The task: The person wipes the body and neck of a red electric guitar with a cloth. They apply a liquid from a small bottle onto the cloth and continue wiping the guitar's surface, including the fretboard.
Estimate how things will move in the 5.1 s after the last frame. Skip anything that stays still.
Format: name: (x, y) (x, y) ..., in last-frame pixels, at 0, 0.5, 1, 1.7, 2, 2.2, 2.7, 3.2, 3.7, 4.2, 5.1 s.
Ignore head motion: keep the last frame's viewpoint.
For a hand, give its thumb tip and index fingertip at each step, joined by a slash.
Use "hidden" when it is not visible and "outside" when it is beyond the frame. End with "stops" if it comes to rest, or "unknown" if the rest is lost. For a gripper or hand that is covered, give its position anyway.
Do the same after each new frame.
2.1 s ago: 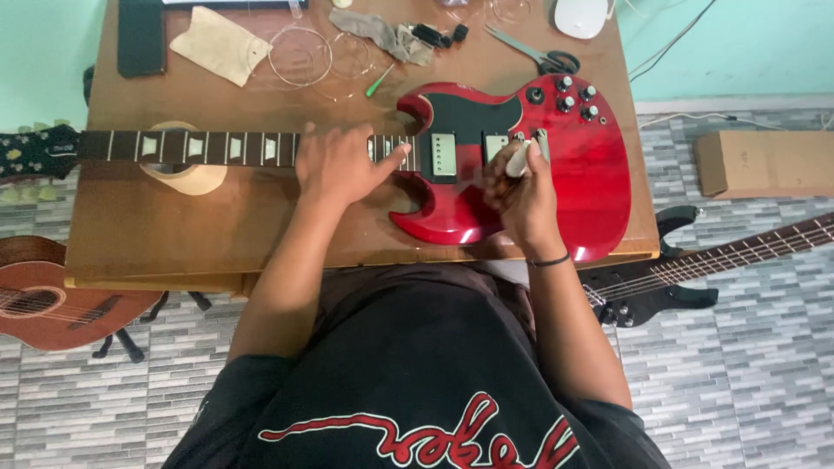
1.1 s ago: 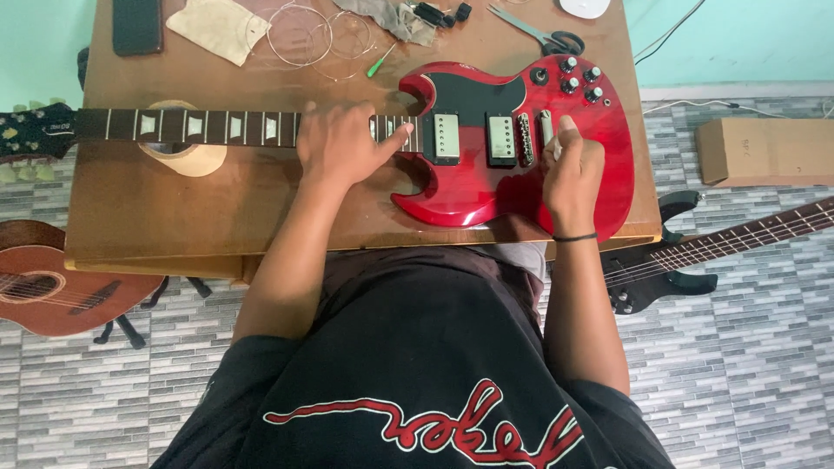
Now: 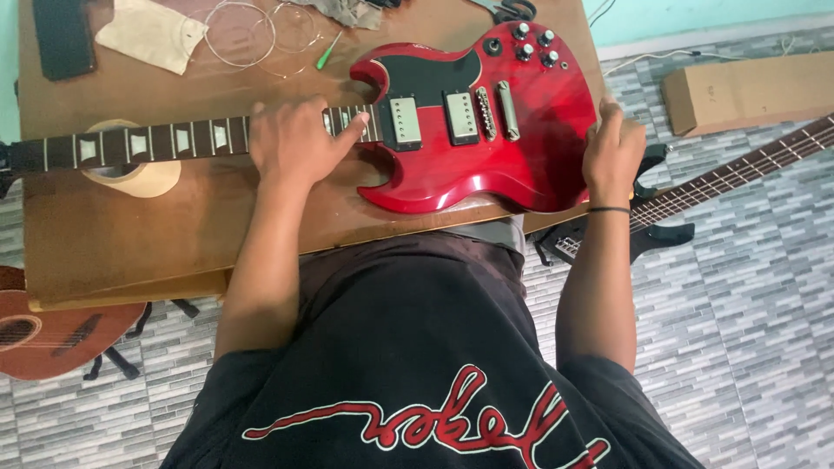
small spray bottle with white top: hidden hidden hidden hidden hidden hidden (4, 93) (91, 65) (170, 38) (243, 14) outside
left hand: (367, 117)/(319, 131) (365, 115)/(319, 123) (244, 117)/(236, 111) (21, 167)/(1, 175) (8, 175)/outside (3, 180)/outside outside outside outside (29, 145)/(19, 147) outside
right hand: (603, 104)/(593, 150) (638, 89)/(627, 140) (424, 80)/(453, 120) (250, 86)/(296, 106) (173, 95)/(205, 106) (114, 89)/(180, 114) outside/(13, 115) outside outside (200, 12)/(215, 16) outside

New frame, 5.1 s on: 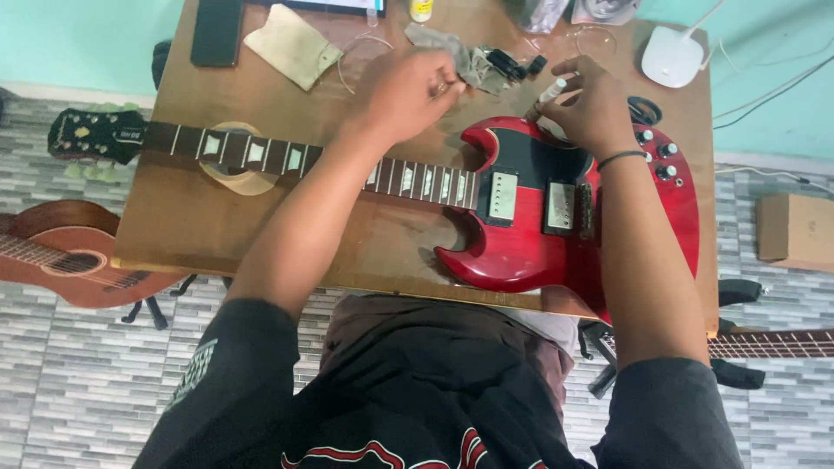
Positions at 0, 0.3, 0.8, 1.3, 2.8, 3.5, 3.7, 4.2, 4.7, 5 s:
small beige wiping cloth: (480, 73) (480, 73) (480, 73) (494, 55) (461, 207) (481, 144) (493, 207) (492, 185) (492, 165) (476, 243)
grey rag: (435, 40) (435, 40) (442, 60) (450, 85) (413, 187) stops
left hand: (460, 85)/(446, 89) (458, 88)/(458, 83) (473, 69)/(457, 69) (501, 23)/(487, 25) (434, 165)/(413, 180) (426, 163)/(413, 176) (425, 160)/(413, 174) stops
right hand: (543, 106)/(557, 73) (567, 96)/(600, 57) (607, 88)/(625, 76) (632, 98)/(638, 98) (425, 261)/(479, 195) (456, 184)/(488, 132) (445, 276)/(493, 205) (434, 205)/(457, 163) (460, 196)/(506, 140) (439, 323)/(474, 250)

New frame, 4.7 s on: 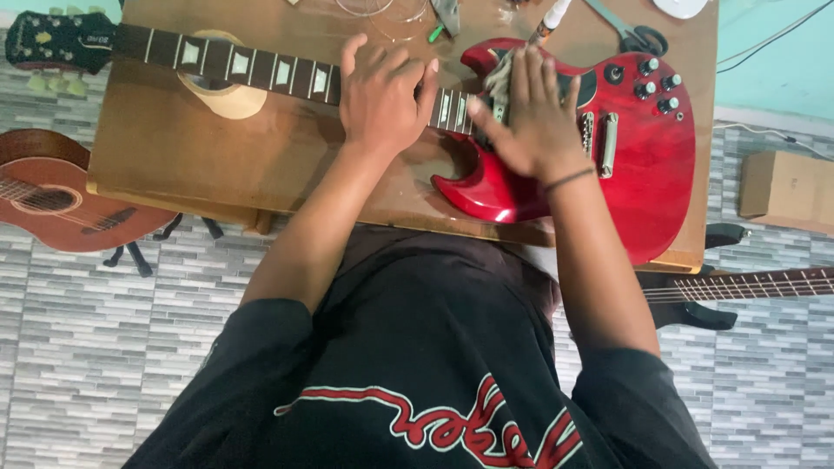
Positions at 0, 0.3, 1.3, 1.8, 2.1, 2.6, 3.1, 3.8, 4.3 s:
small beige wiping cloth: (500, 83) (478, 166) (529, 103) (508, 144) (518, 137) (551, 100) (545, 138) (536, 122) (568, 189)
left hand: (432, 63)/(420, 80) (431, 61)/(421, 77) (478, 76)/(464, 85) (475, 73)/(463, 88) (475, 72)/(461, 89) (476, 74)/(463, 87) (476, 71)/(460, 88) (475, 70)/(463, 84) (478, 71)/(467, 81)
right hand: (470, 103)/(519, 49) (441, 238)/(480, 165) (470, 133)/(528, 80) (445, 207)/(496, 137) (450, 198)/(507, 128) (490, 136)/(544, 84) (473, 185)/(525, 128) (460, 188)/(524, 123) (497, 240)/(545, 179)

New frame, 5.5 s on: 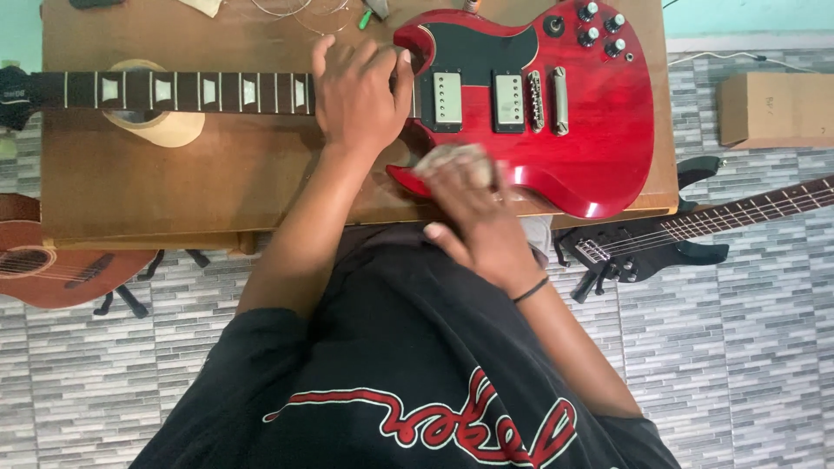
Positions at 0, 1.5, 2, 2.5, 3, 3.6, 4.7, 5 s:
small beige wiping cloth: (451, 164) (558, 144) (553, 60) (527, 155) (529, 136) (501, 114) (441, 97) (449, 87)
left hand: (402, 54)/(397, 64) (474, 110)/(463, 57) (473, 107)/(461, 60) (472, 108)/(461, 60) (472, 97)/(460, 58) (455, 110)/(441, 48) (457, 52)/(458, 52) (445, 81)/(426, 71)
right hand: (427, 230)/(424, 175) (524, 184)/(546, 141) (512, 99)/(557, 32) (494, 187)/(544, 124) (505, 143)/(550, 86) (447, 154)/(478, 93) (465, 77)/(462, 25) (477, 98)/(466, 38)

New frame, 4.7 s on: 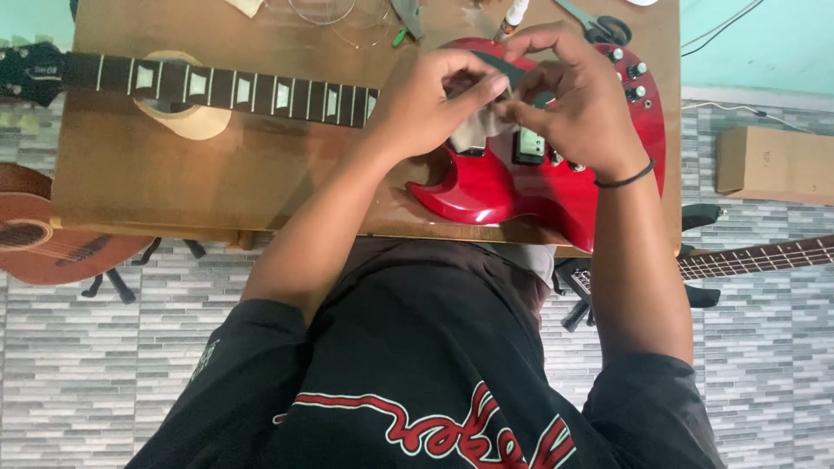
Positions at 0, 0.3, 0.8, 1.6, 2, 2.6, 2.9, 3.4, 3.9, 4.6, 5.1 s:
small beige wiping cloth: (480, 122) (489, 114) (478, 123) (534, 72) (545, 71) (570, 80) (573, 83) (518, 133) (487, 99) (525, 125) (555, 182)
left hand: (503, 83)/(500, 81) (485, 108)/(469, 96) (464, 72)/(458, 27) (441, 145)/(425, 101) (435, 140)/(442, 101) (439, 144)/(446, 99) (474, 159)/(464, 85) (449, 154)/(435, 93) (439, 141)/(435, 93) (431, 145)/(443, 79) (435, 141)/(447, 80)
right hand: (504, 106)/(510, 58) (513, 127)/(510, 70) (518, 121)/(515, 67) (496, 82)/(525, 46) (507, 85)/(546, 52) (534, 87)/(571, 74) (531, 97)/(552, 75) (464, 187)/(490, 133) (420, 151)/(452, 90) (448, 165)/(493, 102) (497, 231)/(518, 168)

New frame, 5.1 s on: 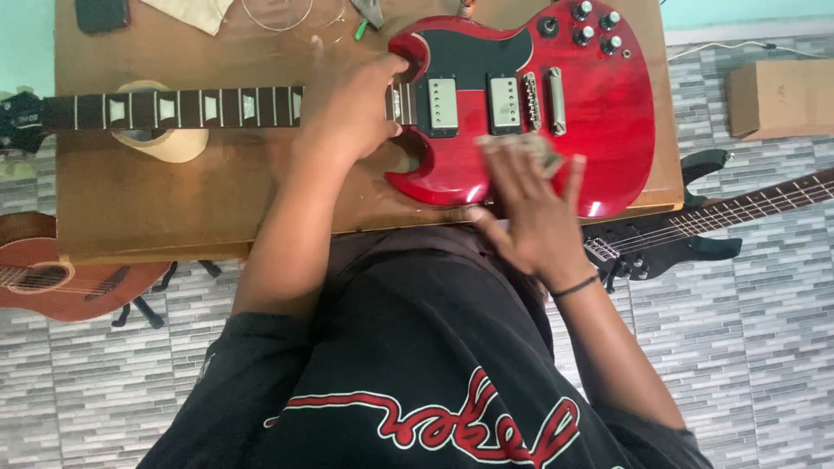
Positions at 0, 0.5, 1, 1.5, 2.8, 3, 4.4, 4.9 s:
small beige wiping cloth: (524, 152) (633, 163) (647, 159) (661, 155) (604, 116) (602, 101) (580, 78) (579, 86)
left hand: (401, 130)/(404, 66) (504, 134)/(518, 63) (514, 128)/(526, 62) (515, 126)/(523, 71) (508, 131)/(511, 73) (506, 129)/(513, 73) (508, 131)/(510, 73) (504, 127)/(515, 64)
right hand: (471, 211)/(486, 144) (567, 182)/(607, 144) (567, 187)/(628, 146) (580, 186)/(647, 150) (549, 150)/(573, 100) (555, 135)/(568, 92) (563, 120)/(572, 82) (588, 105)/(598, 112)

